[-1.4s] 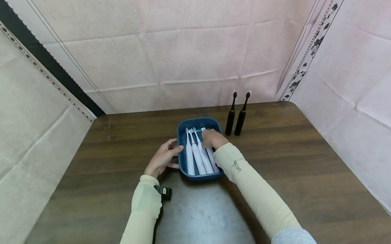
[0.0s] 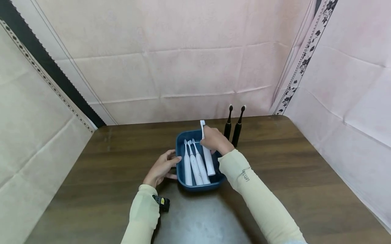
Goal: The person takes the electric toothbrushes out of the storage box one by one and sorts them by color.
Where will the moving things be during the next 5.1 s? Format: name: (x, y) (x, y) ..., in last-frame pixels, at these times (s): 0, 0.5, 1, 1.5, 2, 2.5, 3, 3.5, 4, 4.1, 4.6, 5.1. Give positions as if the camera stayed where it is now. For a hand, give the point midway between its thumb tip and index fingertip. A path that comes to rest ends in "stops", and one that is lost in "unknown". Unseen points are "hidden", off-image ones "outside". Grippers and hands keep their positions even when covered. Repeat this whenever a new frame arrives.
white electric toothbrush: (206, 150) (204, 140) (204, 133) (208, 132) (222, 128) (238, 129) (251, 131) (258, 133) (263, 134) stops
right hand: (200, 138) (202, 125) (203, 120) (207, 120) (221, 119) (238, 121) (250, 124) (258, 127) (263, 128) (263, 128) (264, 131) (264, 133)

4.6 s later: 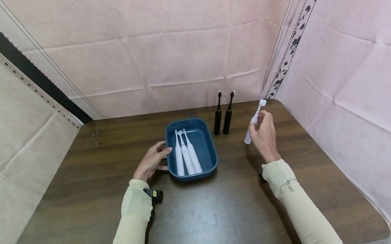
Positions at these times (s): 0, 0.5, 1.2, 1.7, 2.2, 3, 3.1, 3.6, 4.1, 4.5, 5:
right hand: (254, 118) (253, 120) (254, 120) (247, 118) (228, 113) (192, 118) (190, 118) (184, 122) (181, 130) (181, 137) (184, 144)

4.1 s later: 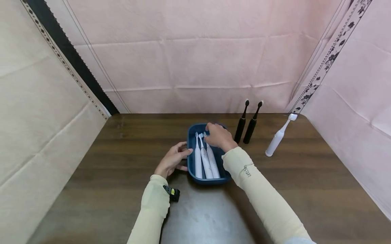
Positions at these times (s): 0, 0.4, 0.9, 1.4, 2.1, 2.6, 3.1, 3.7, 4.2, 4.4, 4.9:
white electric toothbrush: (210, 154) (210, 154) (211, 156) (212, 155) (213, 142) (220, 134) (229, 129) (244, 129) (262, 137) (271, 139) (284, 141)
right hand: (204, 133) (203, 140) (205, 147) (205, 147) (208, 129) (218, 120) (229, 117) (244, 121) (262, 130) (272, 131) (287, 134)

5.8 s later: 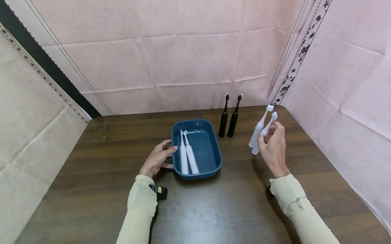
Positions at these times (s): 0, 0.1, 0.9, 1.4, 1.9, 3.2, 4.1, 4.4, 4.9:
right hand: (266, 128) (266, 128) (266, 131) (267, 130) (235, 125) (189, 133) (182, 133) (183, 138) (183, 145)

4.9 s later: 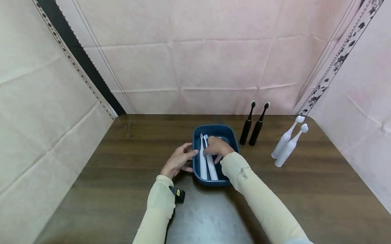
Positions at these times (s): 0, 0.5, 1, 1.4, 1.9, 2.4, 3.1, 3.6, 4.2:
white electric toothbrush: (210, 158) (211, 158) (214, 154) (215, 150) (214, 139) (214, 130) (229, 127) (251, 127) (272, 130)
right hand: (203, 149) (205, 151) (208, 145) (209, 140) (210, 129) (212, 120) (228, 117) (251, 118) (272, 123)

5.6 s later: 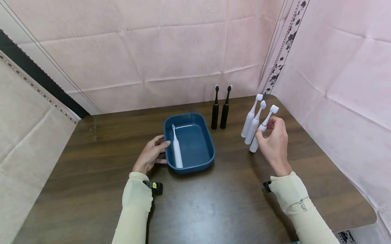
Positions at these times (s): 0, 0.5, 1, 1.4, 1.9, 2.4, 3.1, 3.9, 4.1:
right hand: (263, 124) (261, 127) (262, 127) (262, 128) (260, 134) (230, 143) (197, 142) (185, 113) (184, 114)

